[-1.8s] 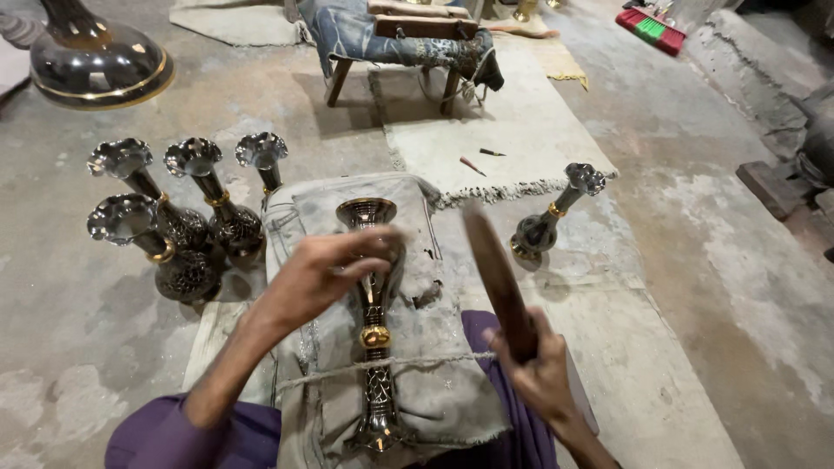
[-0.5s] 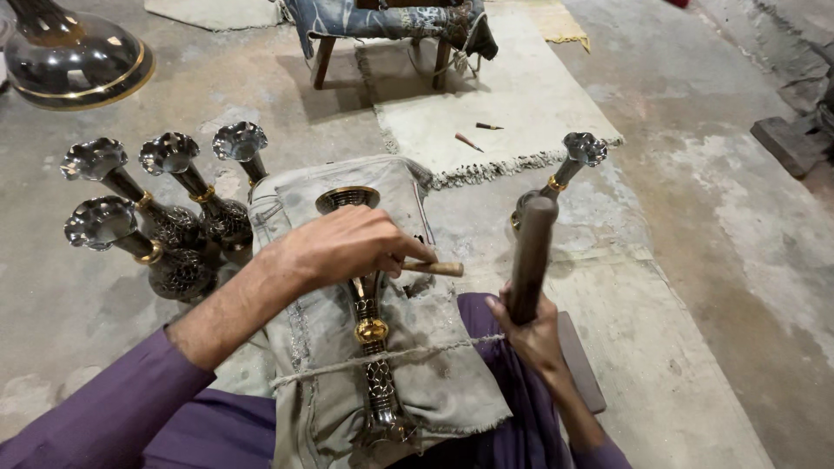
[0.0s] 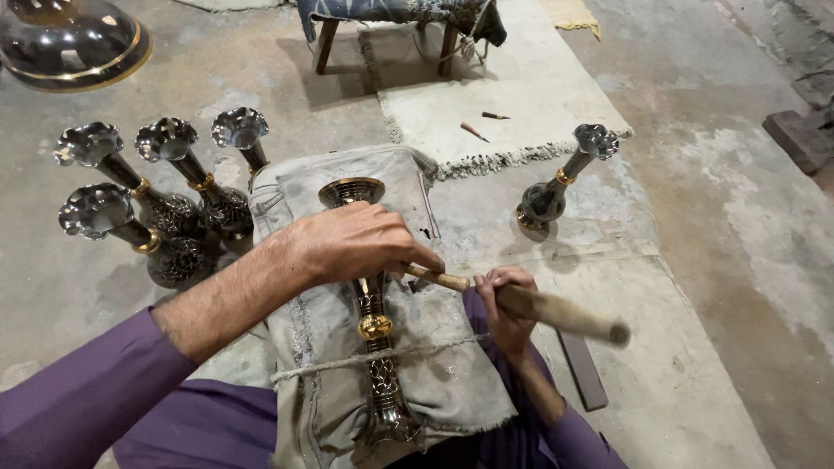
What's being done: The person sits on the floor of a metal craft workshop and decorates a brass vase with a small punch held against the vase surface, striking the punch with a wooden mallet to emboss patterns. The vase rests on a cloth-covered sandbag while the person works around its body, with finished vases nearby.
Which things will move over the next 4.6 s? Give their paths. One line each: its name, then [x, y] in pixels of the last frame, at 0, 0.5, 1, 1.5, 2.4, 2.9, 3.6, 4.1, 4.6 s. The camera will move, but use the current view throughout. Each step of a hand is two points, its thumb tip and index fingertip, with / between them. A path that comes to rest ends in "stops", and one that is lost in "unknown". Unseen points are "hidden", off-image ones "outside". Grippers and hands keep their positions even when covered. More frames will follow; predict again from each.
long wooden mallet: [541, 307] [523, 328] [498, 287] [510, 250] [505, 213] [487, 149] [408, 161] [457, 170] [503, 234]
small engraving punch: [434, 276] [435, 285] [423, 266] [427, 248] [404, 228] [378, 223] [348, 236] [370, 223] [418, 235]
left hand: [404, 271]/[440, 263] [411, 272]/[441, 272] [403, 257]/[441, 257] [399, 253]/[433, 233] [391, 248]/[400, 215] [378, 242]/[373, 203] [365, 248]/[340, 220] [382, 246]/[370, 207] [400, 256]/[417, 219]
right hand: [480, 280]/[493, 279] [481, 283]/[495, 283] [501, 283]/[508, 282] [520, 271]/[534, 261] [552, 237]/[545, 195] [536, 198]/[514, 147] [475, 154]/[430, 133] [518, 187]/[488, 145] [522, 264]/[523, 231]

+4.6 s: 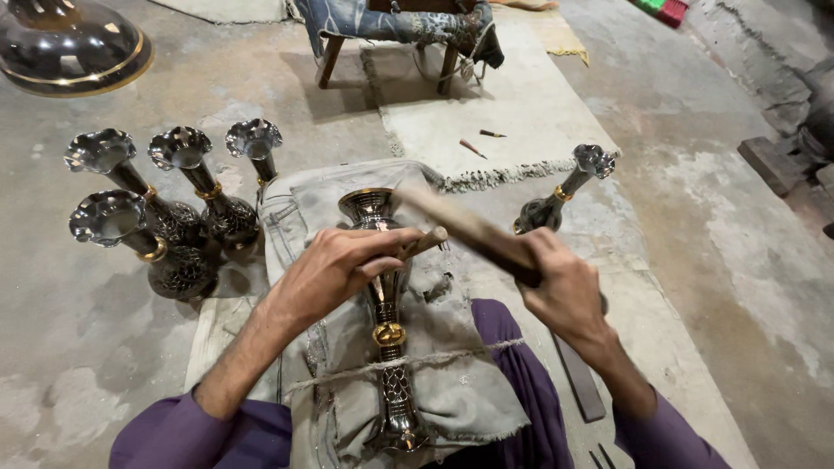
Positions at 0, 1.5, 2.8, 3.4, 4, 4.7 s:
long wooden mallet: [498, 246] [500, 263] [485, 287] [551, 264] [494, 218] [479, 222]
small engraving punch: [420, 246] [435, 248] [436, 276] [418, 249] [366, 240] [375, 241]
left hand: [402, 266]/[418, 231] [416, 268]/[443, 236] [409, 270]/[448, 259] [397, 265]/[416, 236] [372, 257]/[364, 218] [377, 258]/[371, 221]
right hand: [516, 275]/[517, 244] [493, 299]/[498, 286] [486, 301]/[497, 294] [509, 287]/[516, 264] [514, 247]/[510, 208] [509, 222]/[491, 185]

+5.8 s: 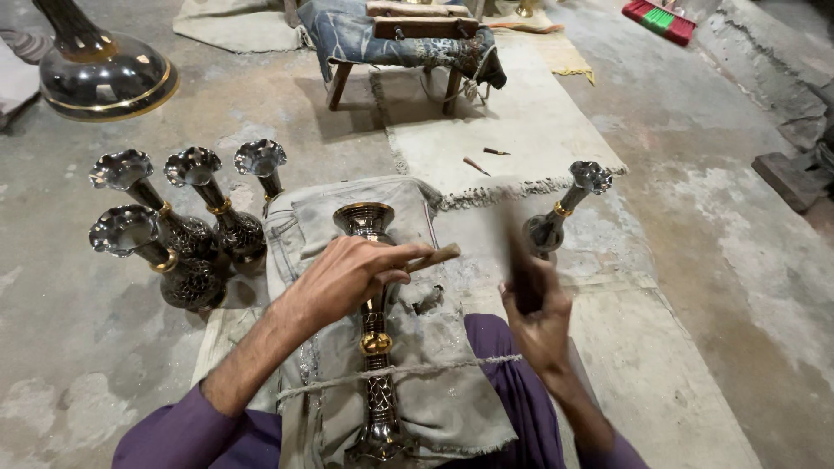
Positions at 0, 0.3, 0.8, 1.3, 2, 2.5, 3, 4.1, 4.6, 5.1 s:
long wooden mallet: [521, 263] [552, 286] [547, 292] [510, 261] [355, 440] [417, 368] [515, 285] [497, 172] [439, 137] [427, 136]
small engraving punch: [426, 261] [431, 274] [391, 238] [336, 225] [347, 344] [310, 303] [357, 208] [386, 212] [364, 210] [364, 218]
left hand: [407, 279]/[431, 250] [409, 285]/[436, 262] [376, 251]/[396, 229] [352, 247]/[331, 215] [372, 361]/[344, 336] [309, 316]/[314, 295] [365, 230]/[352, 187] [386, 236]/[389, 194] [379, 232]/[359, 190] [380, 237]/[358, 200]
right hand: [506, 290]/[509, 264] [501, 305]/[507, 291] [504, 308]/[512, 298] [458, 327]/[469, 317] [426, 428]/[422, 412] [451, 426]/[451, 396] [465, 349]/[475, 328] [544, 220]/[519, 157] [510, 176]/[462, 124] [499, 172]/[447, 119]

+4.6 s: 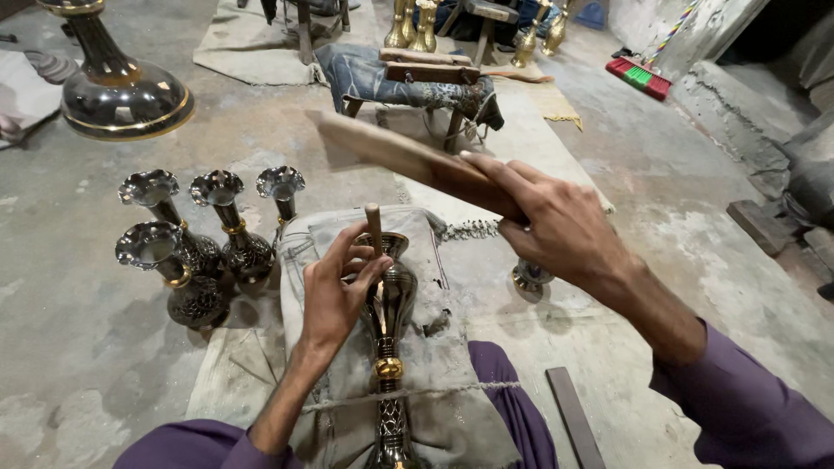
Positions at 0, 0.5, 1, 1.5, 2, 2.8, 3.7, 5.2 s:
long wooden mallet: [450, 176] [440, 174] [484, 203] [512, 246] [502, 211] [507, 236] [506, 262] [486, 195]
small engraving punch: [375, 238] [375, 246] [384, 249] [385, 238] [396, 242] [415, 248] [407, 258] [372, 241]
left hand: [388, 260]/[372, 220] [390, 265]/[370, 229] [391, 268]/[383, 235] [396, 262]/[383, 218] [397, 265]/[396, 224] [402, 274]/[417, 235] [398, 274]/[409, 237] [378, 264]/[366, 225]
right hand: [513, 214]/[471, 166] [504, 210]/[459, 161] [524, 233]/[483, 183] [534, 262]/[498, 221] [534, 244]/[499, 181] [521, 277]/[520, 220] [536, 292]/[531, 244] [510, 207]/[473, 156]

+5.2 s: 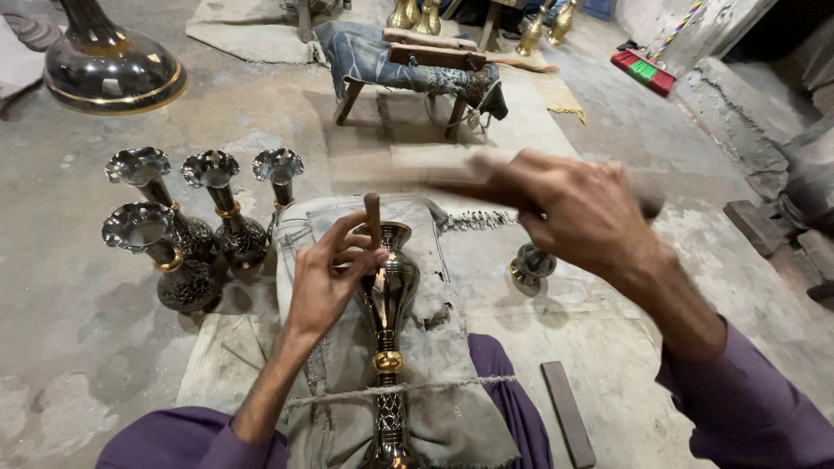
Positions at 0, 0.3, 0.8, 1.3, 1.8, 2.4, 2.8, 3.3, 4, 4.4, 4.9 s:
long wooden mallet: [495, 185] [484, 180] [504, 198] [514, 188] [516, 200] [522, 243] [508, 240] [482, 191] [496, 201] [520, 251] [518, 242]
small engraving punch: [374, 228] [361, 234] [380, 232] [394, 230] [408, 234] [418, 252] [407, 246] [366, 244] [371, 244] [401, 241] [409, 248]
left hand: [379, 252]/[368, 211] [373, 256]/[355, 221] [387, 258]/[379, 217] [392, 257]/[394, 211] [395, 259]/[411, 215] [404, 273]/[423, 235] [394, 270]/[408, 232] [378, 263]/[364, 227] [382, 261]/[370, 231] [395, 266]/[402, 222] [395, 271]/[405, 231]
right hand: [519, 198]/[484, 144] [503, 186]/[461, 146] [534, 224]/[495, 174] [545, 246]/[525, 183] [538, 251]/[525, 192] [527, 276]/[537, 224] [525, 263]/[526, 216] [509, 198]/[466, 159] [522, 208]/[463, 170] [519, 270]/[496, 223] [533, 261]/[534, 209]

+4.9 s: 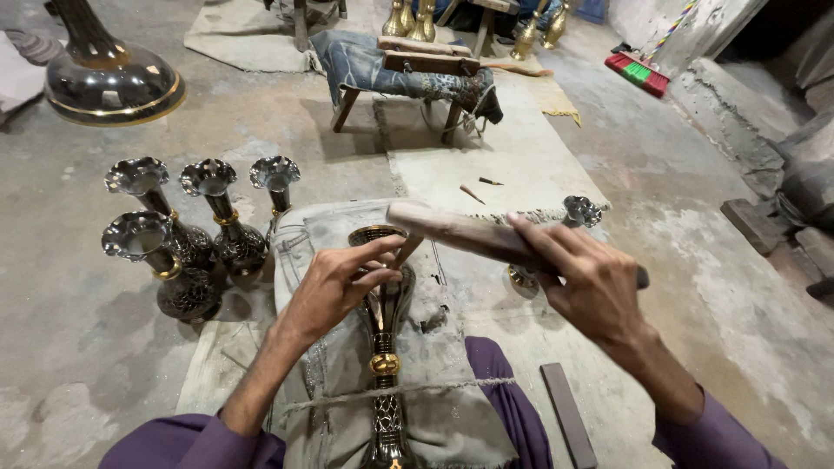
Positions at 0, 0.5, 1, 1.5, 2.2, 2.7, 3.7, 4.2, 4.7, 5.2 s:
long wooden mallet: [513, 245] [512, 260] [513, 265] [497, 209] [491, 195] [511, 212] [514, 250] [509, 194] [494, 204] [489, 207]
small engraving punch: [405, 253] [414, 262] [388, 241] [372, 240] [380, 239] [406, 234] [387, 234] [386, 233] [371, 243] [374, 248]
left hand: [392, 276]/[401, 236] [399, 282]/[414, 245] [387, 258]/[387, 225] [387, 257]/[365, 219] [388, 256]/[378, 224] [402, 260]/[405, 220] [391, 255]/[391, 216] [392, 258]/[383, 220] [386, 260]/[369, 227] [388, 263]/[371, 232]
right hand: [529, 263]/[528, 212] [530, 283]/[538, 243] [533, 307]/[527, 256] [522, 253]/[516, 203] [516, 207]/[480, 168] [535, 249]/[515, 192] [528, 289]/[524, 238] [544, 230]/[522, 179] [512, 210]/[473, 164] [506, 213]/[468, 176]

